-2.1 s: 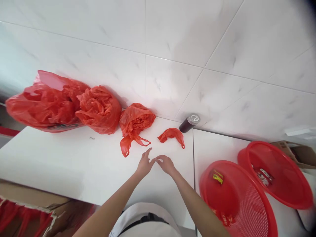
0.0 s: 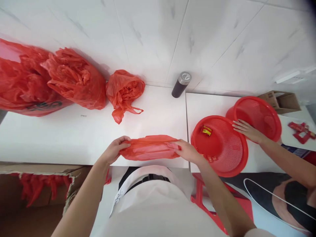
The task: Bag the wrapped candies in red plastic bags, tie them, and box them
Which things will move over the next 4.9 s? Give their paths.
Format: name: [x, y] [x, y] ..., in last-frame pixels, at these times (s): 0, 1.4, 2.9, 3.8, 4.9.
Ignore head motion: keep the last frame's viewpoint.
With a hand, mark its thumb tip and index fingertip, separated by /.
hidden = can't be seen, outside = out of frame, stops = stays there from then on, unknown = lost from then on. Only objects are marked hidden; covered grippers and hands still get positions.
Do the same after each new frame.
red plastic bag: [150, 147] [152, 143] [149, 150] [152, 150] [145, 143]
red plastic basket: [219, 145] [188, 117] [278, 123] [254, 114] [254, 114]
bunch of red and yellow wrapped candies: [207, 132] [178, 114] [166, 129] [164, 129] [160, 128]
left hand: [131, 144]/[131, 141] [133, 146]/[135, 137] [128, 152]/[125, 147] [134, 157]/[134, 159] [127, 147]/[126, 151]
right hand: [181, 146]/[177, 141] [202, 141]/[214, 133] [268, 134]/[266, 129] [165, 129]/[177, 120] [205, 132]/[201, 135]

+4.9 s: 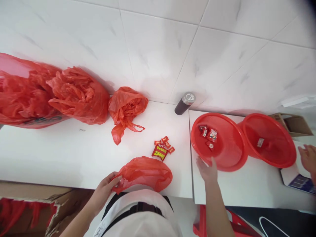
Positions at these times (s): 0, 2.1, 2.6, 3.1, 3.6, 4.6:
red plastic bag: [144, 174] [150, 179] [146, 177] [139, 174] [137, 174] [135, 174]
bunch of red and yellow wrapped candies: [162, 149] [162, 149] [162, 149] [162, 148] [157, 143] [144, 166]
bunch of red and white wrapped candies: [209, 136] [177, 136] [181, 128] stops
left hand: [123, 176]/[122, 181] [128, 184]/[125, 188] [127, 177]/[123, 185] [117, 167]/[119, 173] [116, 175]/[118, 177] [126, 174]/[123, 161]
right hand: [211, 157]/[206, 159] [173, 141]/[177, 133] [163, 158]/[159, 151] [163, 151]/[167, 139] [157, 146]/[157, 138] [144, 165]/[144, 156]

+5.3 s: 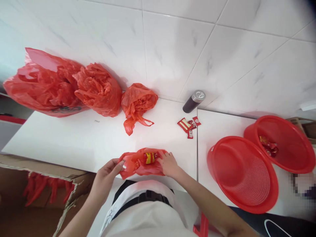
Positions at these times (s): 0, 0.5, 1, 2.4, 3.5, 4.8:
red plastic bag: [144, 163] [146, 166] [143, 165] [131, 159] [67, 144] [67, 144]
small red bag stuffed with bags: [139, 101] [139, 101] [139, 101] [139, 101] [141, 120] [142, 106]
left hand: [125, 162]/[125, 164] [116, 172]/[112, 184] [154, 162]/[155, 169] [109, 173]/[113, 169] [144, 136]/[147, 126] [129, 153]/[125, 162]
right hand: [159, 169]/[157, 164] [172, 158]/[169, 160] [145, 163]/[139, 156] [156, 144]/[154, 145] [134, 151]/[125, 155] [176, 160]/[171, 157]

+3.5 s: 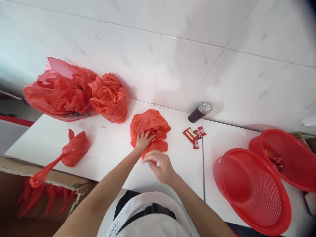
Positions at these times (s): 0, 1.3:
small red bag stuffed with bags: [150, 128] [157, 116]
left hand: [151, 144]/[154, 135] [144, 163]/[140, 172]
right hand: [149, 161]/[141, 165] [185, 171]/[180, 168]

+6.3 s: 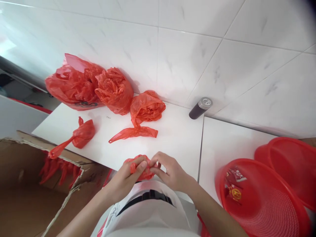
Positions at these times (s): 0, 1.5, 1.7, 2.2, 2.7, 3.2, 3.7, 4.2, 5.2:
red plastic bag: [141, 168] [141, 161] [142, 160] [104, 143] [92, 134] stops
red plastic bag: [134, 133] [134, 133] [134, 133] [147, 132] [145, 145] [161, 152] [154, 153] [145, 155] [166, 160]
left hand: [147, 163]/[146, 175] [122, 168]/[125, 164] [136, 172]/[141, 159] [96, 145]/[96, 140] [136, 147]/[138, 135] [154, 161]/[157, 163] [142, 152]/[140, 159] [143, 149]/[143, 155] [140, 154]/[147, 147]
right hand: [152, 171]/[150, 170] [162, 153]/[160, 153] [154, 143]/[152, 140] [162, 145]/[160, 143] [169, 156]/[164, 149] [163, 157]/[167, 155] [164, 155]/[163, 155] [150, 159]/[150, 160] [185, 167]/[194, 151]

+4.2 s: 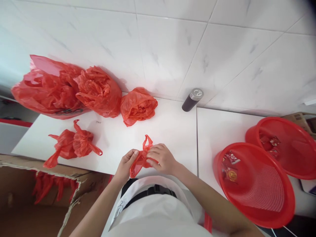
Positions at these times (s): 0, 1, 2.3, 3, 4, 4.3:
red plastic bag: [143, 157] [164, 158] [164, 141] [160, 154] [163, 152] [157, 153]
red plastic basket: [255, 184] [255, 184] [220, 154] stops
bunch of red and gold wrapped candies: [230, 167] [230, 167] [230, 167] [194, 146] [168, 155] [155, 159]
left hand: [140, 151]/[140, 158] [137, 156]/[144, 148] [145, 146]/[144, 148] [138, 154]/[137, 160] [150, 156]/[151, 154] [145, 158]/[144, 151]
right hand: [149, 160]/[148, 161] [184, 161]/[191, 144] [191, 145]/[193, 134] [190, 153]/[190, 144] unknown

